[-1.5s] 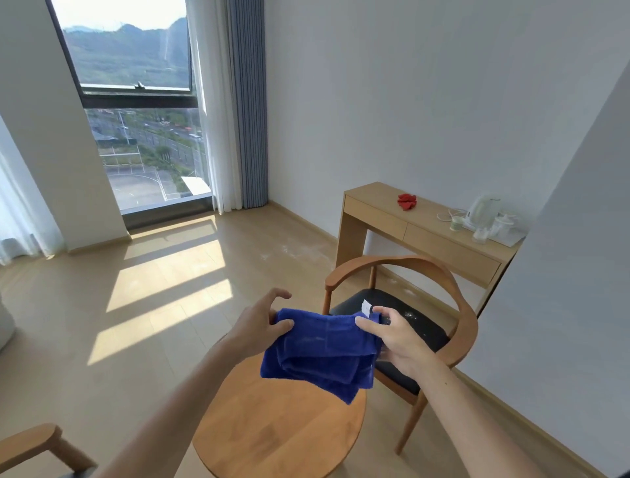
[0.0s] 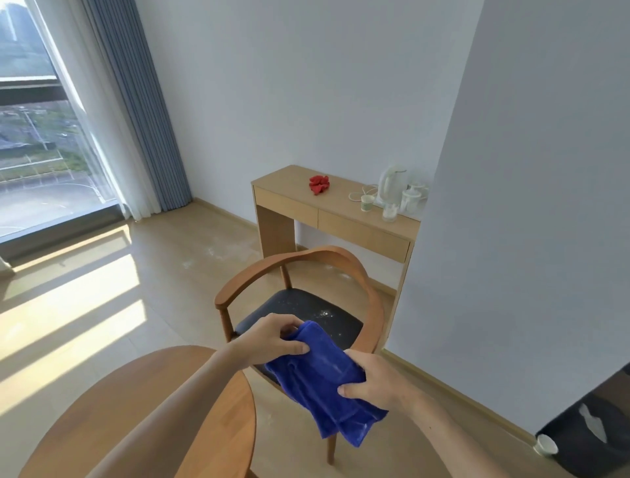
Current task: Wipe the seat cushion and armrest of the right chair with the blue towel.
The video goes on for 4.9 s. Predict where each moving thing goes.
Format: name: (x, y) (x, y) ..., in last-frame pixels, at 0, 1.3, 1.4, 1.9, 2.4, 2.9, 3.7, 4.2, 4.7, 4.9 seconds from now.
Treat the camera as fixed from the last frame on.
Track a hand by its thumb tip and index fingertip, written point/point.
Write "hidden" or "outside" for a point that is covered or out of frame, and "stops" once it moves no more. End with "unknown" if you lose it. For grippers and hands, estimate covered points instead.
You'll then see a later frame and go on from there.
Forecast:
blue towel: (323, 379) (334, 270) (340, 266) (340, 263) (292, 287) (278, 300) (279, 305) (312, 350) (303, 291) (306, 295)
left hand: (306, 342)/(312, 331) (318, 256)/(321, 249) (324, 250)/(326, 245) (319, 252)/(319, 245) (265, 317)/(256, 316) (266, 328)/(254, 321) (266, 335)/(255, 327) stops
right hand: (335, 387)/(330, 368) (334, 256)/(327, 259) (341, 252)/(332, 252) (341, 260)/(333, 255) (301, 285)/(283, 278) (286, 308)/(276, 303) (272, 316)/(270, 305) (305, 360)/(305, 356) (302, 299)/(297, 289) (305, 301)/(304, 291)

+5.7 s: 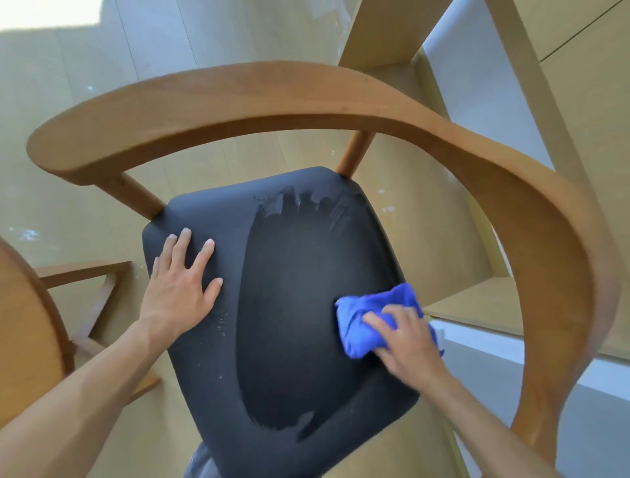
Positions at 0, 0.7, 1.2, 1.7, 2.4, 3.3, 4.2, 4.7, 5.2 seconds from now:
blue towel: (382, 320) (272, 386) (253, 345) (208, 275) (185, 299) (212, 308) (195, 237) (335, 200) (311, 287)
left hand: (217, 278)/(206, 241) (174, 299)/(165, 264) (179, 396)/(166, 374) (182, 394)/(193, 375) (164, 387)/(171, 364) (230, 430)/(233, 384) (225, 422)/(234, 374) (227, 415)/(236, 374) (232, 432)/(234, 385)
right hand: (375, 345)/(368, 316) (264, 409)/(254, 389) (265, 348)/(233, 338) (202, 287)/(191, 260) (172, 293)/(157, 276) (231, 307)/(193, 314) (192, 248)/(165, 219) (342, 200)/(328, 167) (300, 300)/(296, 268)

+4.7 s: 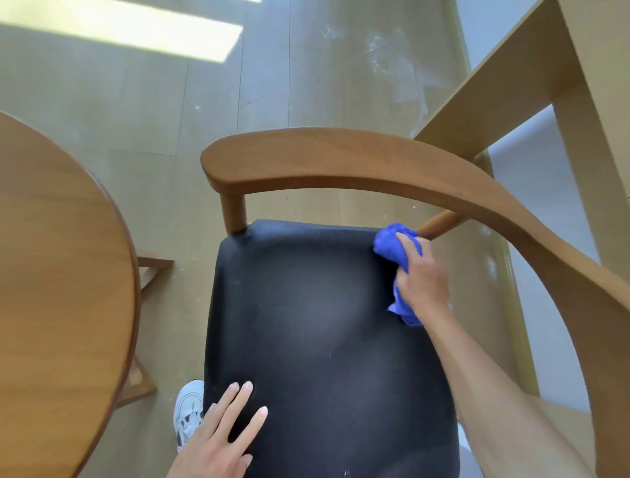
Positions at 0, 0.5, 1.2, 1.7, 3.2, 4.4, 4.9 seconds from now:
blue towel: (402, 266) (360, 345) (415, 431) outside (427, 296) (404, 406) (412, 290)
left hand: (247, 460)/(266, 415) outside/(257, 426) (224, 476)/(240, 416) (200, 470)/(239, 416) (244, 467)/(249, 433) (254, 460)/(241, 419) (259, 454)/(246, 417)
right hand: (410, 268)/(403, 234) (345, 355)/(350, 321) (433, 469)/(400, 442) outside (416, 296)/(421, 264) (416, 441)/(388, 424) (412, 276)/(421, 257)

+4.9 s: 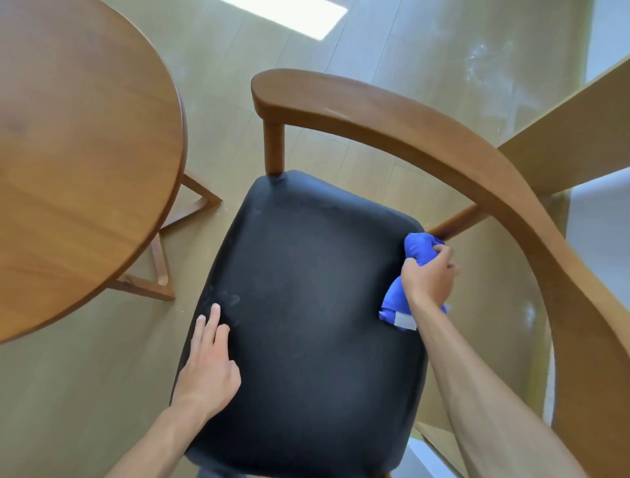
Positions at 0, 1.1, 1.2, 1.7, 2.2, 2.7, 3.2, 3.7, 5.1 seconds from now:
blue towel: (413, 278) (406, 234) (401, 236) (293, 237) (224, 393) (398, 295) (302, 316) (289, 345) (341, 310)
left hand: (226, 352)/(227, 323) (231, 356)/(224, 320) (231, 355)/(223, 318) (194, 347)/(194, 318) (152, 355)/(156, 320) (263, 338)/(262, 308) (228, 326)/(229, 297) (290, 349)/(288, 330) (282, 293)/(289, 292)
right hand: (417, 263)/(434, 251) (404, 234)/(405, 202) (403, 234)/(407, 203) (278, 249)/(278, 216) (211, 430)/(182, 424) (390, 315)/(387, 279) (279, 360)/(270, 311) (294, 378)/(286, 335) (406, 279)/(392, 281)

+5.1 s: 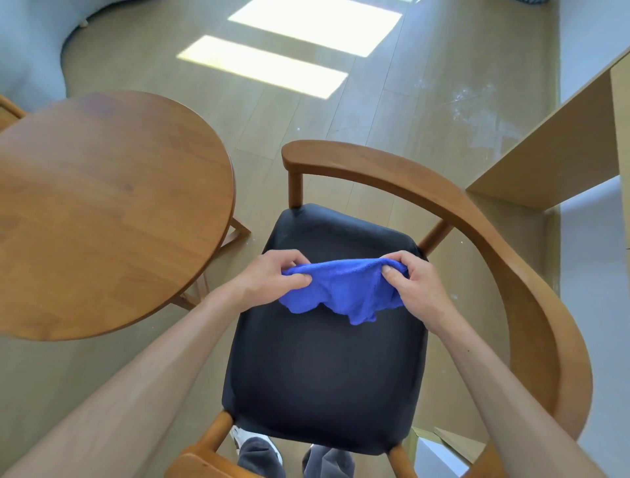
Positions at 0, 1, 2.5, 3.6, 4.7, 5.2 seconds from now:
blue towel: (345, 286) (323, 340) (313, 329) (398, 267) (340, 262) (382, 282)
left hand: (307, 276)/(311, 276) (293, 361)/(296, 350) (337, 328)/(303, 299) (414, 278)/(423, 262) (360, 265)/(360, 249) (384, 291)/(399, 288)
right hand: (386, 265)/(376, 266) (371, 354)/(353, 355) (388, 320)/(394, 301) (361, 325)/(371, 306) (374, 317)/(381, 298) (380, 346)/(398, 332)

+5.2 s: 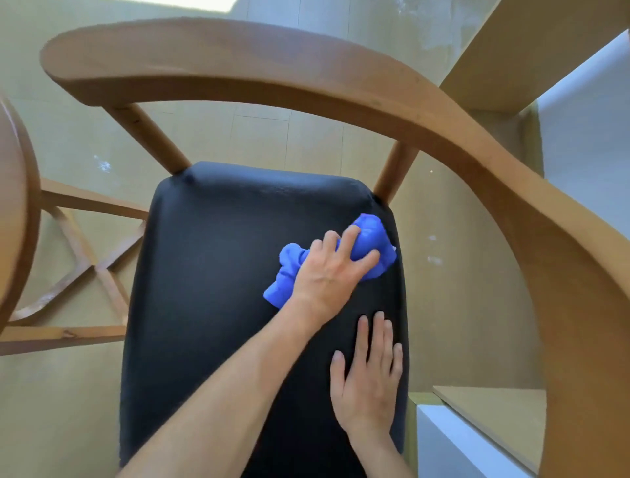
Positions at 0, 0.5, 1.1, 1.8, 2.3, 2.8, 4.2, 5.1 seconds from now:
blue towel: (330, 259) (134, 308) (309, 347) (341, 356) (244, 376) (375, 317) (414, 382) outside
left hand: (334, 272)/(356, 261) (153, 298)/(145, 272) (354, 366)/(353, 338) (171, 348)/(163, 311) (148, 360)/(155, 317) (155, 362)/(158, 319) (149, 356)/(157, 316) (113, 420)/(135, 385)
right hand: (343, 352)/(366, 322) (342, 351)/(366, 320) (385, 342)/(372, 314) (328, 339)/(356, 304) (245, 373)/(209, 363) (363, 334)/(381, 283) (408, 375)/(433, 344) outside/(233, 428)

